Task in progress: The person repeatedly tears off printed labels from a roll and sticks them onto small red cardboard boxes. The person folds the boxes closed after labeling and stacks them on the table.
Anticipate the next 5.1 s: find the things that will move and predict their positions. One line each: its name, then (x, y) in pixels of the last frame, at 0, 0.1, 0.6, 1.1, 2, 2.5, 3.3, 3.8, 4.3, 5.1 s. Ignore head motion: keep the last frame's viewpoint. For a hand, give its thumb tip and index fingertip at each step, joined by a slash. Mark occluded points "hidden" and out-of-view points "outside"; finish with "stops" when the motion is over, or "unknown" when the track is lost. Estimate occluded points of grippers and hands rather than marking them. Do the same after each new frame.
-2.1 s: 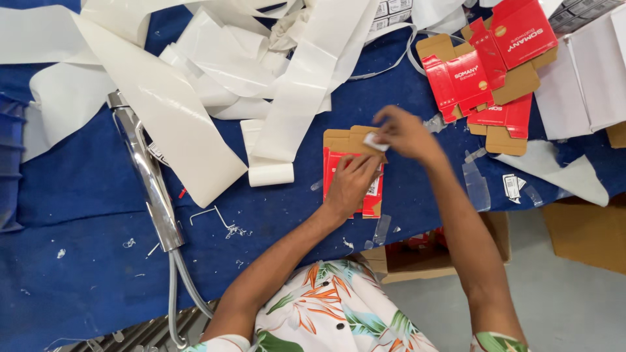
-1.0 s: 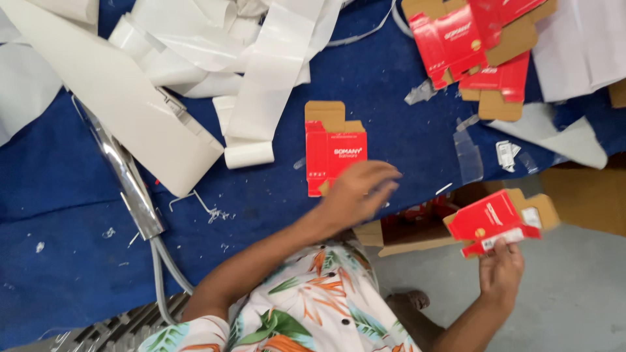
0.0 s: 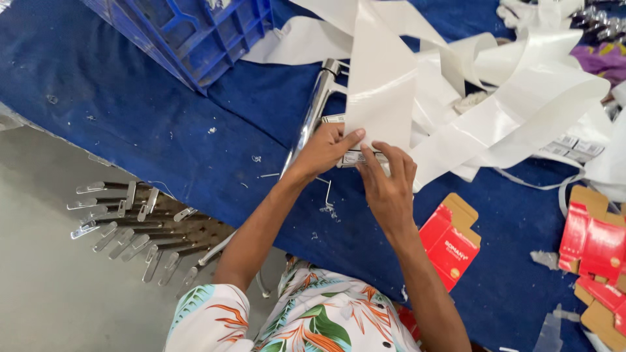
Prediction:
flat red cardboard box: (448, 242) (448, 242) (448, 242) (448, 242) (448, 242) (448, 242) (448, 242) (448, 242) (448, 242) (483, 350)
wide strip of black-bordered labels: (370, 142) (364, 138) (358, 130) (334, 99) stops
narrow white label roll: (401, 169) (401, 169) (401, 169) (401, 169) (395, 152) (393, 160) (378, 160) (383, 153) stops
small black-bordered label: hidden hidden (440, 186) (462, 199) (466, 197) (468, 196) (468, 196) (468, 196) (468, 196) hidden
long white QR label: hidden hidden hidden hidden hidden (424, 127) (457, 162) (431, 217) (438, 216) (488, 340)
left hand: (359, 132)/(363, 144) (358, 125)/(362, 143) (385, 132)/(374, 118) (446, 217)/(456, 199) (427, 131)/(427, 108) (419, 109)/(413, 122) (418, 86)/(415, 84) (414, 243)/(419, 237) (412, 246)/(417, 237) (435, 249)/(438, 242)
right hand: (360, 168)/(364, 152) (356, 156)/(358, 141) (444, 198)/(447, 193) (465, 201)/(466, 200) (427, 157)/(443, 146) (441, 118)/(461, 115) (470, 162)/(481, 159) (438, 210)/(453, 214) (426, 237)/(471, 231) outside

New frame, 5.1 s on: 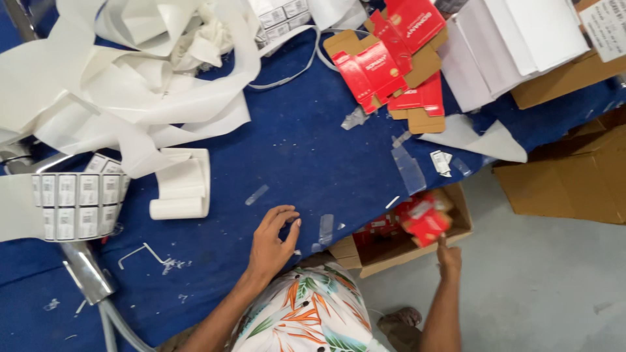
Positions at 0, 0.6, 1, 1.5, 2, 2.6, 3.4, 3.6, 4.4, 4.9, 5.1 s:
stack of flat red cardboard boxes: (385, 56) (385, 56) (352, 66) (346, 152) (296, 176) (286, 194) (273, 154) (281, 153) (276, 159) stops
flat red cardboard box: (419, 102) (419, 102) (419, 102) (419, 102) (413, 89) hidden hidden hidden hidden hidden hidden
narrow white label roll: (180, 198) (180, 198) (180, 198) (180, 198) (180, 198) (180, 198) (180, 198) (180, 198) (197, 208) (184, 237) (187, 239)
left hand: (297, 225)/(296, 216) (317, 141)/(306, 133) (340, 93)/(325, 96) (310, 129)/(322, 131) (299, 176)/(288, 154) (283, 161)/(283, 151) (275, 172)/(234, 139) (213, 202)/(187, 181) (185, 233)/(169, 213) (163, 267)/(165, 250) (127, 254)/(127, 239)
right hand: (455, 230)/(456, 230) (335, 93)/(380, 65) (390, 65)/(414, 52) (364, 119)/(360, 111) (413, 101)/(437, 93) (285, 153)/(272, 149) (299, 136)/(297, 116) (302, 130)/(308, 107) (169, 146)/(183, 122) (164, 151)/(180, 124) (171, 144)/(188, 119)

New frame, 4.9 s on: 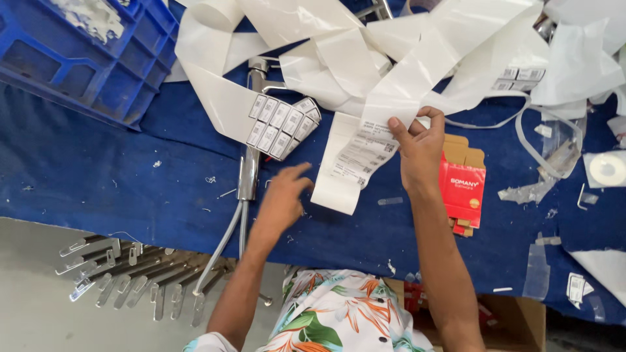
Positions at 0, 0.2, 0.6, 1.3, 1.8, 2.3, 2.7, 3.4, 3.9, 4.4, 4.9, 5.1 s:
narrow white label roll: (339, 186) (339, 189) (334, 193) (331, 193) (335, 200) (331, 194) (334, 196) (334, 191) stops
long white QR label: (378, 132) (384, 128) (378, 128) (369, 127) (371, 128) (373, 129) (404, 150) (443, 177) (431, 183) (439, 167) stops
left hand: (298, 194)/(310, 183) (296, 166)/(304, 157) (365, 113)/(368, 117) (365, 111)/(373, 126) (367, 116)/(370, 133) (367, 111)/(367, 129) (367, 109)/(360, 127) (422, 215)/(420, 210) (408, 241)/(416, 229) (409, 237)/(415, 227) (401, 211)/(401, 201) (316, 139)/(308, 127)
right hand: (392, 119)/(415, 109) (399, 118)/(421, 110) (381, 123)/(409, 109) (364, 134)/(370, 120) (362, 139)/(367, 132) (368, 134)/(376, 121) (366, 133)/(370, 127) (441, 171)/(453, 165) (428, 169)/(455, 168) (418, 207)/(451, 166) (424, 183)/(450, 153) (391, 172)/(404, 157)

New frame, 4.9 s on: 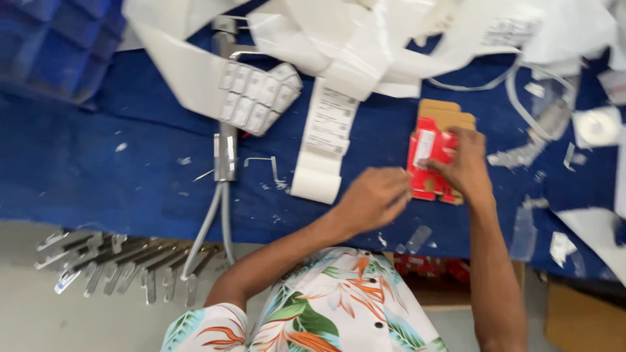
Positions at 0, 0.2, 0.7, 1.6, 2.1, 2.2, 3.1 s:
wide strip of black-bordered labels: (252, 96) (252, 96) (250, 93) (283, 95) (282, 107) (283, 105) (303, 107)
left hand: (399, 196)/(399, 186) (305, 128)/(296, 116) (235, 86)/(222, 102) (270, 64)/(282, 61) (276, 74)/(282, 71) (273, 74)/(280, 73) (271, 79)/(234, 67)
right hand: (422, 164)/(448, 130) (387, 157)/(401, 139) (282, 103)/(287, 89) (291, 85)/(280, 67) (287, 100)/(277, 89) (287, 96)/(279, 84) (406, 140)/(408, 130)

